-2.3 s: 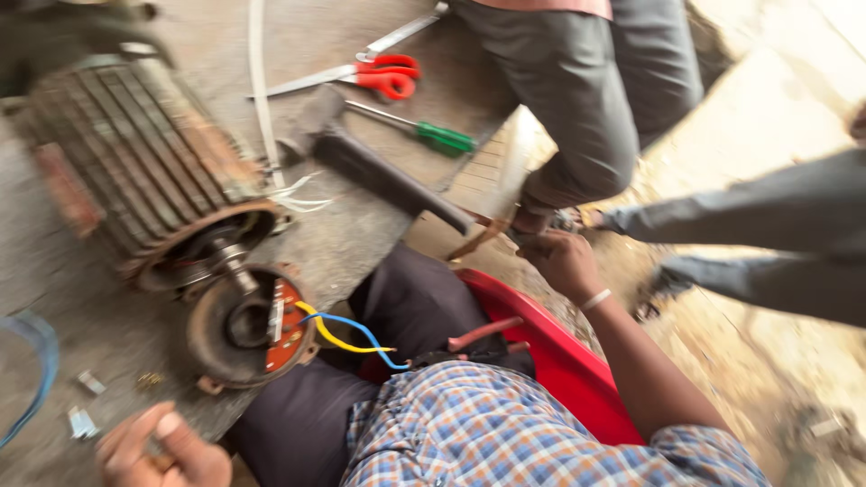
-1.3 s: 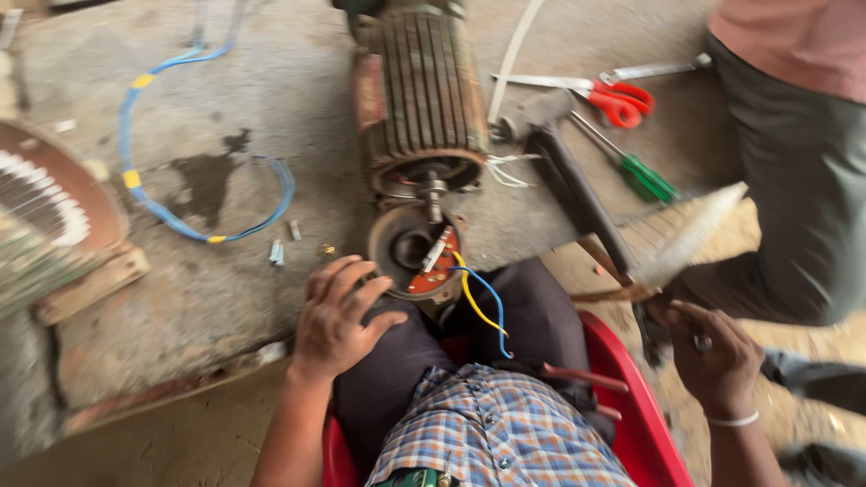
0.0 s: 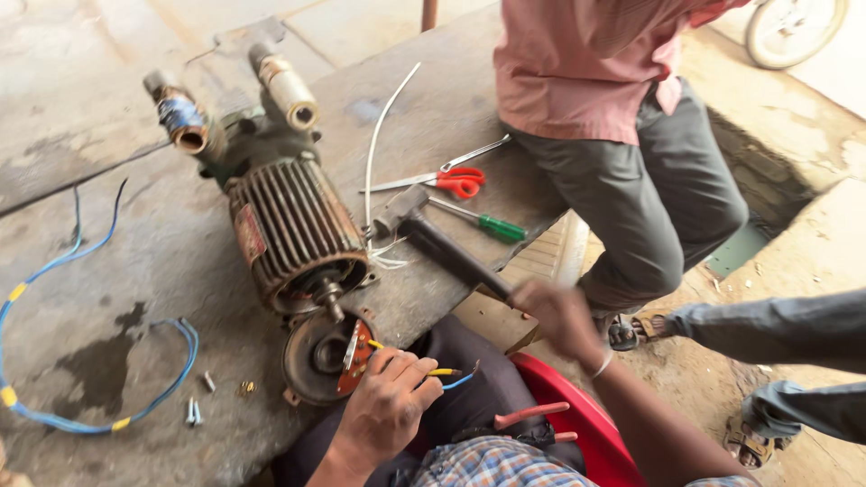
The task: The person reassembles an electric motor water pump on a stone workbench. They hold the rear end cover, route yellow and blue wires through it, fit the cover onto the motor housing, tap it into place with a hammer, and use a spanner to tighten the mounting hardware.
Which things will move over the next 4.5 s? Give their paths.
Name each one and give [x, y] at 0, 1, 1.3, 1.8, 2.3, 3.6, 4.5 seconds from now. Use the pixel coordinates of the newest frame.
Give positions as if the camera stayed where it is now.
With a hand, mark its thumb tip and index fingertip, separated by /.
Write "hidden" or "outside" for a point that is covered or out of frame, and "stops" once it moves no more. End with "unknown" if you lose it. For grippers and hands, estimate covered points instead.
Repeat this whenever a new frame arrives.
left hand: [432, 389]/[434, 386] [537, 400]/[567, 363] [567, 429]/[587, 354] [539, 382]/[554, 343] [436, 362]/[442, 340] [443, 386]/[446, 377] [303, 419]/[300, 383]
right hand: [519, 300]/[518, 298] [554, 410]/[638, 323] [585, 383]/[633, 326] [643, 407]/[807, 438] [568, 337]/[571, 321] [479, 399]/[467, 361] [460, 358]/[447, 340]

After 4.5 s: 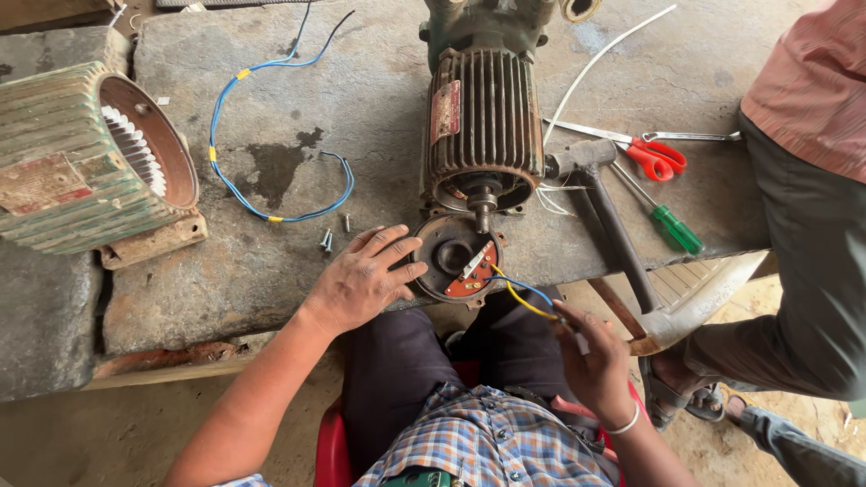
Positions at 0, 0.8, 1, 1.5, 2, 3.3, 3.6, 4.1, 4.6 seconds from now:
round rusty end cover with yellow and blue wires: [455, 257] [483, 331] [498, 365] [544, 343] [570, 368] [564, 337] [563, 335] [551, 328] [538, 313]
left hand: [409, 296]/[421, 266] [463, 370]/[471, 355] [502, 402]/[479, 381] [556, 401]/[533, 373] [538, 280]/[512, 249] [507, 206]/[503, 204] [516, 206]/[507, 207] [511, 197]/[511, 187] [505, 216]/[499, 216]
right hand: [560, 328]/[559, 305] [594, 275]/[597, 257] [538, 253]/[553, 236] [545, 406]/[593, 293] [592, 438]/[566, 310] [603, 375]/[557, 268] [589, 382]/[553, 265] [559, 380]/[545, 258] [532, 373]/[537, 250]

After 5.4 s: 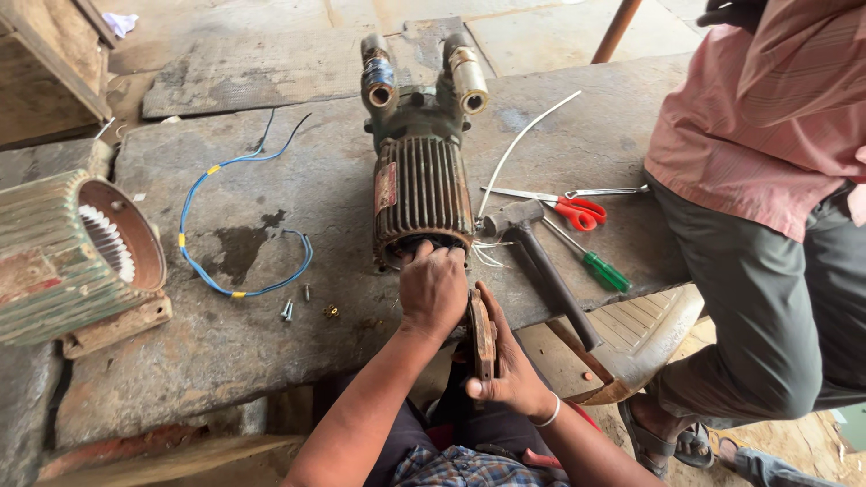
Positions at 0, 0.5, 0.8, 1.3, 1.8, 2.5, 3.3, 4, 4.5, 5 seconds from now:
round rusty end cover with yellow and blue wires: [480, 338] [486, 338] [493, 336] [504, 336] [508, 333] [509, 335] [507, 334] [494, 328] [492, 320] [458, 313]
left hand: [456, 263]/[456, 264] [448, 260]/[433, 256] [443, 263]/[436, 268] [445, 310]/[429, 290] [447, 292]/[440, 270] [461, 292]/[439, 263] [459, 283]/[452, 244] [452, 272]/[447, 252] [483, 326]/[472, 298] [443, 366]/[433, 323]
right hand: [471, 393]/[482, 287] [502, 362]/[489, 280] [520, 359]/[491, 289] [539, 353]/[498, 286] [535, 358]/[488, 305] [536, 359]/[495, 297] [532, 361]/[503, 275] [519, 357]/[494, 270] [529, 347]/[491, 260] [447, 349]/[490, 271]

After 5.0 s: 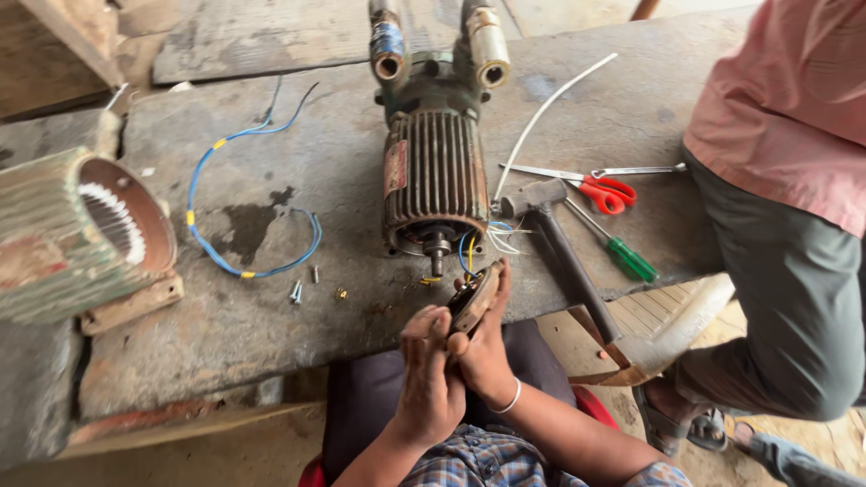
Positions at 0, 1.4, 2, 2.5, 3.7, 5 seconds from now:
round rusty end cover with yellow and blue wires: [471, 304] [445, 298] [442, 284] [437, 269] [439, 254] [438, 248]
left hand: [454, 358]/[444, 317] [424, 312]/[409, 294] [427, 303]/[405, 276] [426, 291]/[403, 258] [427, 270]/[401, 236] [428, 266]/[389, 233]
right hand: [458, 343]/[507, 258] [504, 229]/[501, 239] [496, 294]/[502, 254] [457, 288]/[477, 237] [460, 271]/[490, 224] [516, 218]/[516, 208]

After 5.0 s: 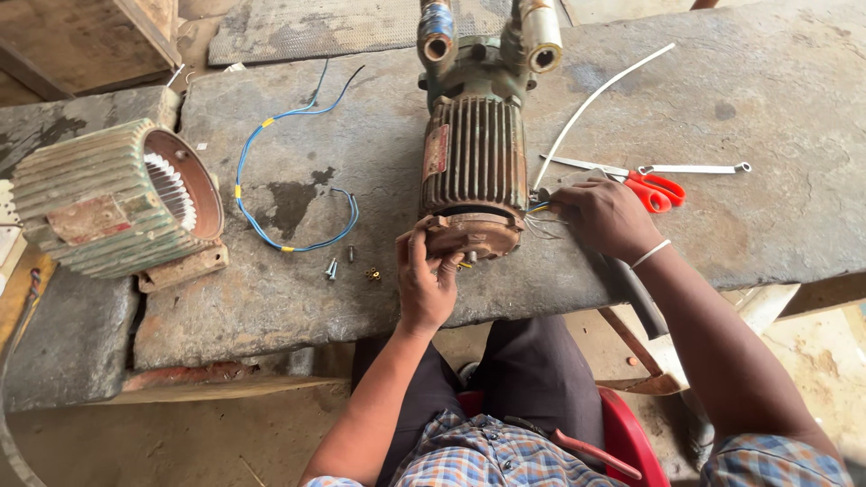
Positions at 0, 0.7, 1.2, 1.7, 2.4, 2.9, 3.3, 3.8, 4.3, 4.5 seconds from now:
round rusty end cover with yellow and blue wires: [472, 235] [459, 237] [456, 231] [454, 232] [455, 232] [453, 234] [452, 232] [446, 222] [447, 222] [453, 226]
left hand: [461, 252]/[424, 217] [459, 252]/[417, 208] [462, 252]/[424, 196] [473, 335]/[469, 289] [494, 323]/[460, 266] [404, 359]/[388, 304] [338, 330]/[329, 300] [376, 4]/[425, 10] [454, 25]/[468, 22] [445, 32]/[456, 32]
right hand: [555, 211]/[556, 201] [481, 273]/[524, 209] [493, 253]/[496, 208] [494, 256]/[498, 207] [491, 256]/[495, 207] [493, 258]/[499, 207] [488, 259]/[498, 207] [436, 253]/[506, 197] [439, 253]/[504, 201] [442, 258]/[508, 201]

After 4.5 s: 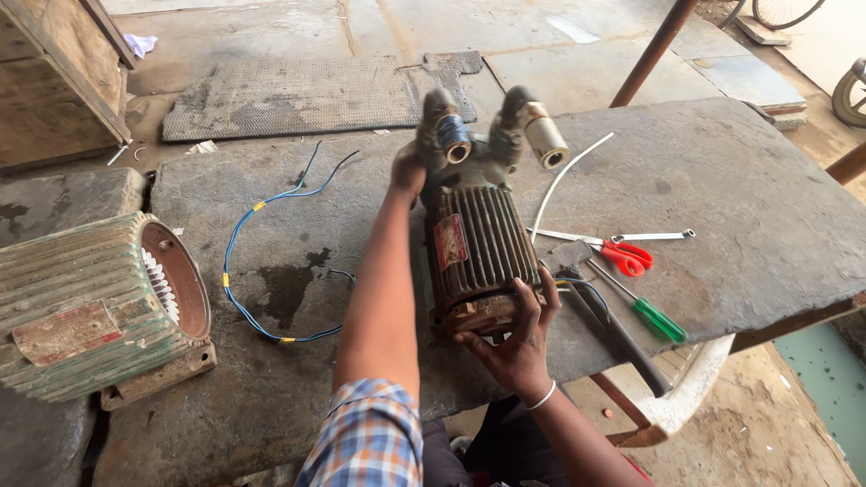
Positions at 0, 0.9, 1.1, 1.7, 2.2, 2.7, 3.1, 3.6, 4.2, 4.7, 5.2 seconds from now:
round rusty end cover with yellow and blue wires: [492, 313] [546, 320] [547, 314] [550, 303] [553, 262] [538, 270] [532, 272] stops
ribbed motor water pump with pipe fittings: [476, 223] [446, 268] [457, 268] [451, 257] [447, 240] [429, 241] stops
dark metal hammer: [602, 311] [602, 311] [602, 311] [602, 311] [602, 311] [599, 309] [594, 343] [594, 353] [615, 327] [598, 323] [619, 342]
red-handled scissors: [606, 249] [606, 249] [606, 249] [614, 218] [616, 213] stops
green-handled screwdriver: [640, 306] [640, 306] [640, 306] [640, 306] [629, 249] [654, 259] stops
silver ring spanner: [654, 237] [654, 237] [654, 237] [660, 214] stops
left hand: [438, 128]/[445, 127] [318, 242]/[289, 222] [430, 322]/[389, 281] [547, 327]/[541, 290] [562, 283]/[547, 246] [570, 238]/[555, 212] [547, 229]/[541, 217] [541, 230]/[537, 221] [541, 221]/[538, 220] stops
right hand: [456, 339]/[520, 279] [530, 352]/[546, 259] [608, 274]/[619, 232] [614, 229]/[602, 207] [608, 250]/[601, 215] [577, 309]/[586, 303] [560, 334]/[552, 324] [546, 363]/[545, 346] [560, 332]/[562, 320] [551, 325]/[551, 316] [559, 353]/[559, 329]

